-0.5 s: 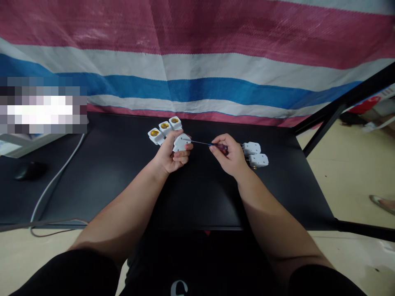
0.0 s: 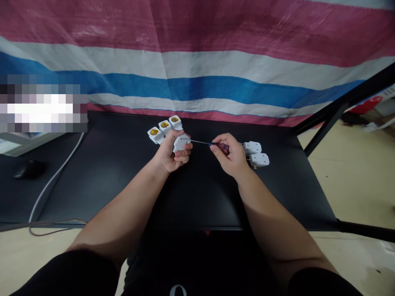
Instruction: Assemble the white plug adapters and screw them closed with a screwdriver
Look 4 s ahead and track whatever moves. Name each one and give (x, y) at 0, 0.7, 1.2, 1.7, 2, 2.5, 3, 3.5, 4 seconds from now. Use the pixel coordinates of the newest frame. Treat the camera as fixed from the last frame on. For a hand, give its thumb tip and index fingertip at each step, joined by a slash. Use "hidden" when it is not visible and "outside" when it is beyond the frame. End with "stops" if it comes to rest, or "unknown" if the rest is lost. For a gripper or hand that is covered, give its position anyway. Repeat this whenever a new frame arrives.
right hand: (210, 146)/(212, 144) (209, 145)/(214, 147) (212, 140)/(215, 149) (208, 144)/(211, 146) (212, 139)/(214, 151) (212, 141)/(214, 148) (214, 139)/(215, 148) (216, 137)/(217, 148) (210, 148)/(211, 146)

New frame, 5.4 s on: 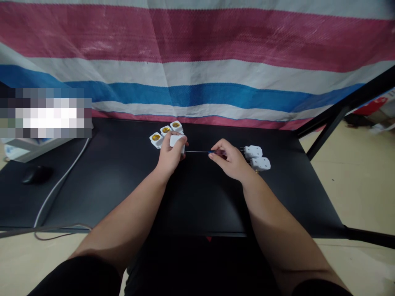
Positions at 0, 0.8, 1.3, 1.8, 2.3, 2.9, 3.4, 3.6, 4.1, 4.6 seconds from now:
white plug adapter with brass socket: (177, 143) (176, 141) (176, 141) (176, 142) (177, 142) (177, 143) (184, 144) (184, 144) (173, 154) (176, 159)
screwdriver with dark red and blue handle: (207, 152) (205, 153) (204, 153) (204, 154) (206, 155) (202, 157) (206, 153) (205, 158) (206, 162) (207, 161)
left hand: (187, 135)/(181, 138) (186, 134)/(178, 136) (186, 135)/(180, 134) (185, 135)/(179, 135) (187, 136)/(181, 137) (182, 136)/(179, 138) (187, 138)/(187, 138) (189, 138)/(186, 140) (182, 157)/(174, 149) (181, 147)/(167, 122)
right hand: (208, 152)/(212, 153) (205, 155)/(209, 153) (205, 154)/(210, 155) (204, 155)/(209, 157) (205, 151)/(208, 160) (200, 155)/(209, 162) (207, 155)/(212, 156) (206, 161)/(210, 159) (208, 165)/(211, 163) (208, 165)/(211, 163)

